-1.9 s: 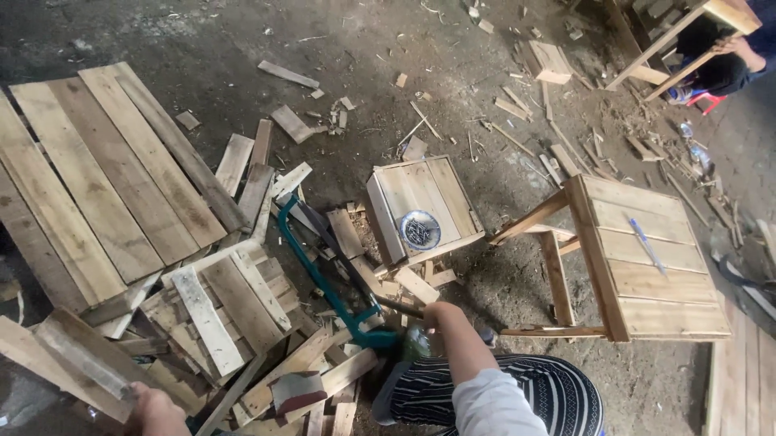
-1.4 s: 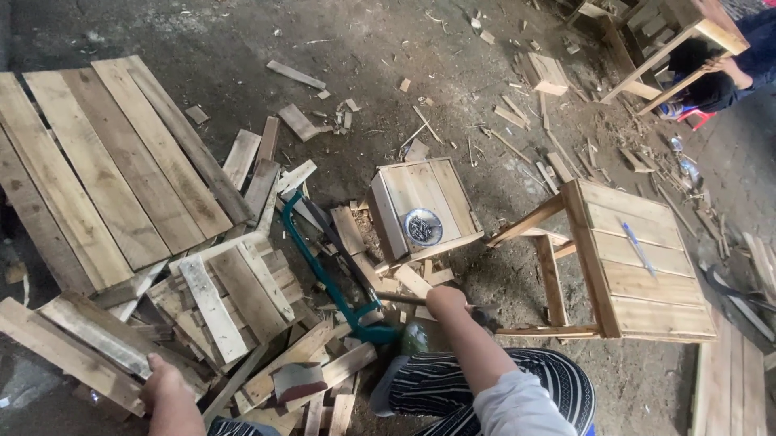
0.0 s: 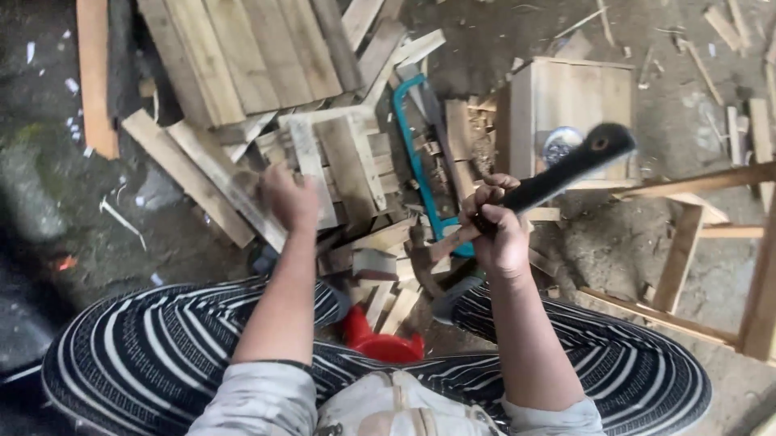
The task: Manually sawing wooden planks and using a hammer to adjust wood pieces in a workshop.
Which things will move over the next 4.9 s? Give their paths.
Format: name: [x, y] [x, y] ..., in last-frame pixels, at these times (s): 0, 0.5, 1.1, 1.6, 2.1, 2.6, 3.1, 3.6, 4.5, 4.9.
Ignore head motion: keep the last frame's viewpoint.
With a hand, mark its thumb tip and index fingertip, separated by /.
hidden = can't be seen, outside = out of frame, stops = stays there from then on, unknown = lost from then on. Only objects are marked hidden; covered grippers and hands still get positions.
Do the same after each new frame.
claw hammer with black grip: [524, 197] [420, 174] [475, 191] [405, 163] [310, 143] [296, 164] [325, 168] [456, 208] [472, 243] [475, 244]
left hand: [308, 178]/[290, 168] [340, 198]/[340, 170] [341, 199]/[341, 171] [339, 201]/[346, 173] [332, 193]/[345, 181] [336, 181]/[322, 164] [341, 188]/[345, 169] [340, 190]/[351, 172] [371, 223]/[371, 198] [370, 216]/[371, 203]
right hand: [485, 205]/[495, 178] [399, 181]/[386, 179] [464, 172]/[469, 166] [375, 182]/[386, 168] [311, 162]/[312, 150] [303, 177]/[299, 162] [327, 178]/[318, 156] [450, 187]/[451, 194] [456, 238]/[463, 232] [459, 239]/[466, 235]

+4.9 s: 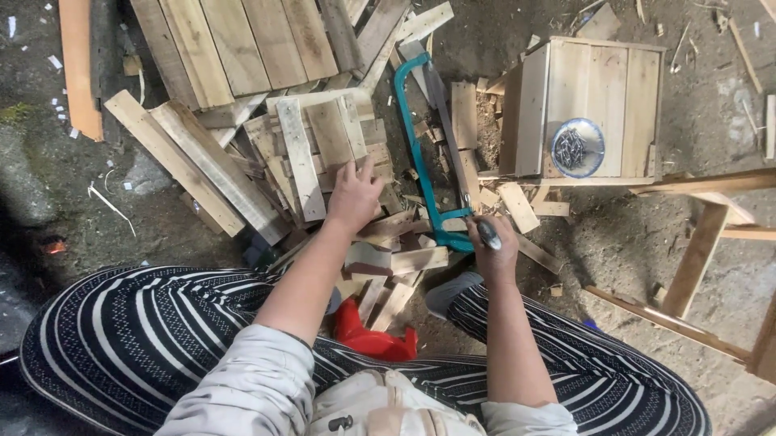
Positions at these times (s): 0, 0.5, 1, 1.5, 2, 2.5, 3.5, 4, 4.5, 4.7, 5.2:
claw hammer with black grip: [484, 230] [480, 232] [476, 231] [476, 232] [476, 233] [474, 234] [464, 235] [425, 259] [420, 255] [452, 229] [546, 250]
narrow pale wooden slat: [355, 139] [355, 139] [343, 139] [347, 138] [339, 136] [335, 135] [338, 144] [358, 105] [364, 94] [361, 69] [369, 78]
left hand: [373, 198]/[374, 184] [378, 194]/[377, 182] [368, 192]/[350, 171] [364, 185]/[347, 174] [339, 178]/[322, 164] [318, 180]/[313, 169] [322, 188]/[315, 181] [337, 156]/[328, 155] [339, 138]/[340, 125] [344, 124]/[345, 109] [363, 180]/[365, 133]
right hand: [467, 225]/[474, 220] [464, 227]/[471, 220] [461, 228]/[467, 222] [462, 229]/[467, 222] [460, 230]/[466, 222] [459, 230]/[463, 223] [456, 238]/[454, 222] [427, 269]/[426, 253] [423, 264]/[421, 243] [439, 232]/[438, 210] [540, 231]/[517, 211]

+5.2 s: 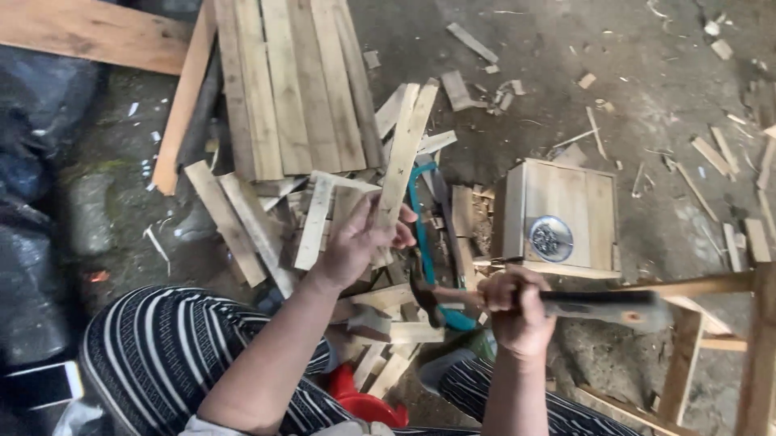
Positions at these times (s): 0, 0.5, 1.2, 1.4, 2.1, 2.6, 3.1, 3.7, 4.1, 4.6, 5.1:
claw hammer with black grip: [533, 302] [547, 297] [544, 302] [538, 302] [556, 288] [573, 288] [564, 286] [572, 284] [560, 287] [566, 288] [571, 286]
narrow pale wooden slat: [403, 160] [328, 189] [387, 222] [393, 228] [396, 259] [380, 256] [377, 240] [367, 225] [386, 251] [404, 260] [414, 252]
left hand: [392, 227]/[397, 195] [374, 202]/[375, 189] [415, 236]/[412, 231] [420, 244]/[422, 236] [428, 260]/[427, 262] [421, 251]/[423, 255] [410, 241]/[410, 244] [394, 228]/[398, 239] [412, 240]/[424, 237] [425, 253]/[439, 229] [422, 282]/[437, 232]
right hand: [528, 285]/[510, 268] [580, 287]/[534, 270] [537, 284]/[508, 273] [521, 283]/[498, 269] [565, 271]/[539, 269] [607, 276]/[570, 271] [611, 269]/[568, 263] [598, 274]/[554, 264] [592, 278]/[547, 267] [609, 276]/[563, 263] [625, 279]/[577, 265]

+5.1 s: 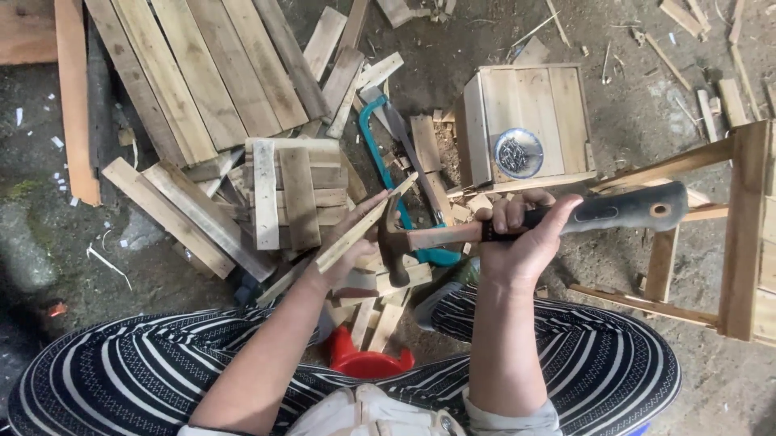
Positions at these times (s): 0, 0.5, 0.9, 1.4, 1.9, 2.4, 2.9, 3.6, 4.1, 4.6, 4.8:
claw hammer with black grip: [531, 222] [545, 225] [547, 226] [542, 226] [540, 219] [531, 220] [424, 233] [427, 265] [425, 262] [506, 231] [522, 252]
narrow pale wooden slat: [366, 222] [372, 226] [389, 206] [388, 200] [386, 202] [384, 201] [376, 188] [375, 189] [370, 197] [357, 213] [371, 195]
left hand: [381, 250]/[386, 194] [375, 229]/[392, 195] [384, 236]/[388, 206] [384, 217]/[382, 218] [381, 218]/[381, 227] [388, 216]/[377, 193] [375, 205]/[381, 207] [374, 198]/[384, 213] [364, 198]/[381, 219] [368, 210]/[371, 202] [375, 216]/[368, 216]
right hand: [585, 202]/[534, 197] [593, 211]/[536, 203] [582, 213]/[529, 203] [573, 211]/[524, 204] [572, 201]/[528, 197] [522, 198]/[497, 205] [417, 243]/[417, 229] [412, 287]/[410, 260] [410, 279]/[411, 258] [485, 211]/[475, 199] [493, 234]/[483, 225]

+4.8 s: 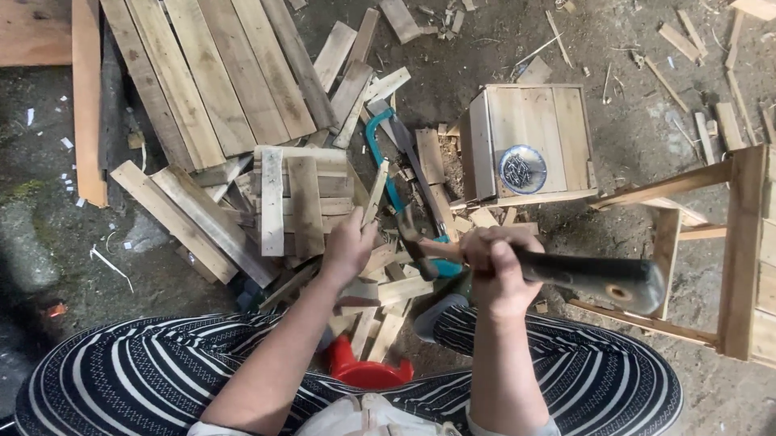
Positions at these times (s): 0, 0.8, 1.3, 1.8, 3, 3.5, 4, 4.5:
claw hammer with black grip: [524, 264] [517, 273] [536, 267] [544, 261] [460, 237] [455, 233] [452, 237] [448, 237]
narrow pale wooden slat: [373, 203] [393, 214] [397, 219] [396, 219] [321, 191] [327, 198] [322, 194] [323, 190]
left hand: [377, 224]/[370, 224] [388, 242]/[387, 235] [395, 236]/[383, 246] [396, 238]/[384, 249] [318, 192]/[316, 184] [321, 197]/[320, 190] [316, 203]/[316, 199] [329, 216]/[318, 205]
right hand: [496, 245]/[486, 237] [485, 256]/[478, 250] [508, 246]/[498, 243] [516, 243]/[503, 238] [437, 235]/[440, 234] [431, 234]/[434, 231] [429, 242]/[430, 239] [427, 245]/[429, 241]

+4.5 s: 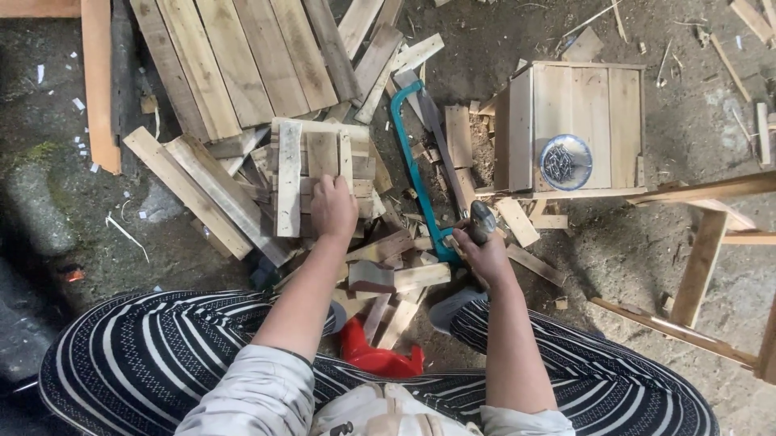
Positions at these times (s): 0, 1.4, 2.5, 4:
claw hammer with black grip: [477, 229] [467, 230] [459, 230] [463, 324]
narrow pale wooden slat: [346, 167] [328, 167] [357, 168] [353, 166]
left hand: [350, 195]/[340, 183] [330, 178]/[329, 183] [358, 194]/[349, 196] [357, 202]/[345, 197]
right hand: [453, 235]/[455, 230] [445, 246]/[447, 241] [438, 247]/[441, 241] [453, 317]/[452, 295]

